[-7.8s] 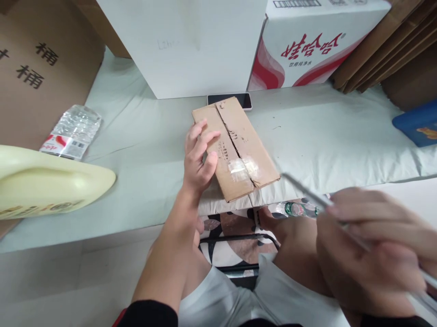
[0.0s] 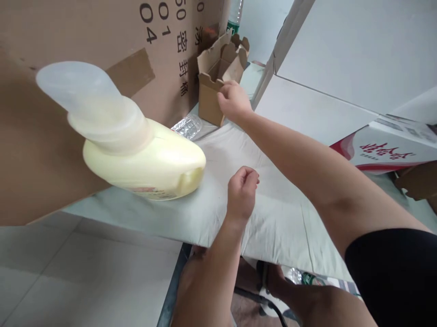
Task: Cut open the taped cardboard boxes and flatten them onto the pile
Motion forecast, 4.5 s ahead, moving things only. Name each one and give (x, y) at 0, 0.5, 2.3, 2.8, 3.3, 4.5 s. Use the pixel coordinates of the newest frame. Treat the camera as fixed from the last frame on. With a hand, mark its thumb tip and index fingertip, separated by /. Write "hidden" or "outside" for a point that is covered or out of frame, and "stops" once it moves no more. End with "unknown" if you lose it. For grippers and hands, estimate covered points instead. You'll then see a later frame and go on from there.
brown cardboard box with notched flaps: (218, 84) (337, 234) outside outside outside outside
left hand: (255, 174)/(256, 182) (259, 176)/(248, 159) (258, 167)/(265, 169) (296, 175)/(304, 196) (296, 183)/(283, 168) (321, 205)/(323, 196)
right hand: (219, 97)/(219, 105) (398, 242)/(382, 259) (392, 255)/(344, 217) (387, 258)/(399, 233) (339, 245)/(330, 231) unknown

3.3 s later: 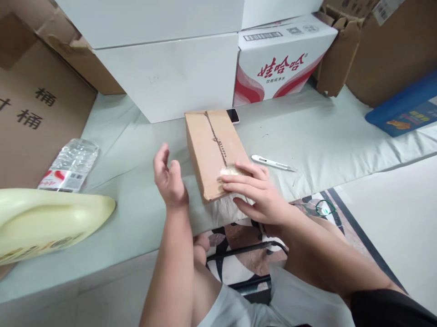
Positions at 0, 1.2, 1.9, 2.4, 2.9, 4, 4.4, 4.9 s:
white utility knife: (272, 163) hidden (274, 219) (276, 227) (279, 229) (271, 184) (270, 176) (283, 178)
brown cardboard box with notched flaps: (216, 153) (220, 158) (220, 158) (221, 157) (221, 157) (209, 152) (202, 145) (220, 147)
left hand: (181, 161)/(174, 150) (204, 170)/(212, 158) (205, 169)/(213, 160) (205, 168)/(213, 160) (204, 168)/(211, 158) (186, 161)/(191, 153) (180, 163)/(173, 153) (205, 188)/(193, 146)

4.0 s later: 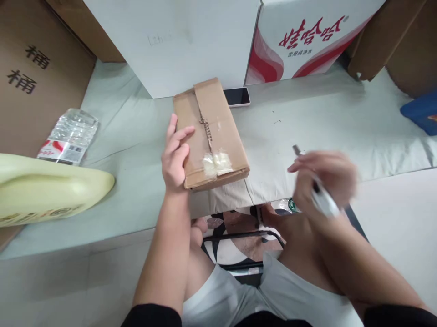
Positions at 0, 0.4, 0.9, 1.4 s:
white utility knife: (276, 175) (275, 167) (291, 170) (291, 170)
brown cardboard box with notched flaps: (210, 134) (204, 125) (224, 129) (228, 134)
left hand: (184, 141)/(191, 133) (177, 144)/(171, 133) (202, 173)/(193, 126) (185, 143)/(191, 139)

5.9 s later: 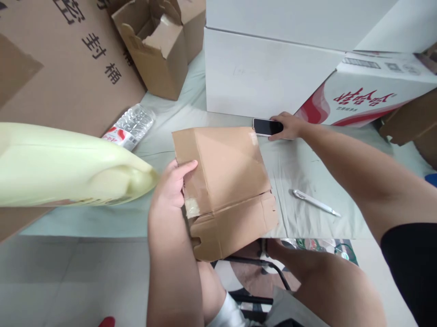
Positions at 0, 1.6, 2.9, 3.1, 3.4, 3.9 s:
brown cardboard box with notched flaps: (225, 189) (230, 190) (233, 189) (243, 194) (263, 198) (297, 180)
left hand: (201, 162)/(197, 158) (207, 163)/(202, 158) (210, 162)/(205, 156) (223, 166)/(215, 158) (242, 171)/(233, 161) (275, 181)/(259, 166)

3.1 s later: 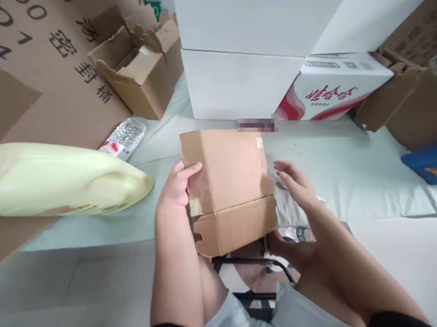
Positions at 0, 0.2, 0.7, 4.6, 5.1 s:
brown cardboard box with notched flaps: (229, 189) (249, 191) (279, 172) (435, 83) hidden
left hand: (206, 165)/(201, 159) (225, 168)/(219, 161) (258, 175)/(244, 163) (257, 168)/(255, 174) (256, 169)/(254, 176)
right hand: (279, 170)/(277, 163) (281, 187)/(272, 180) (315, 173)/(304, 173) (403, 109)/outside unknown

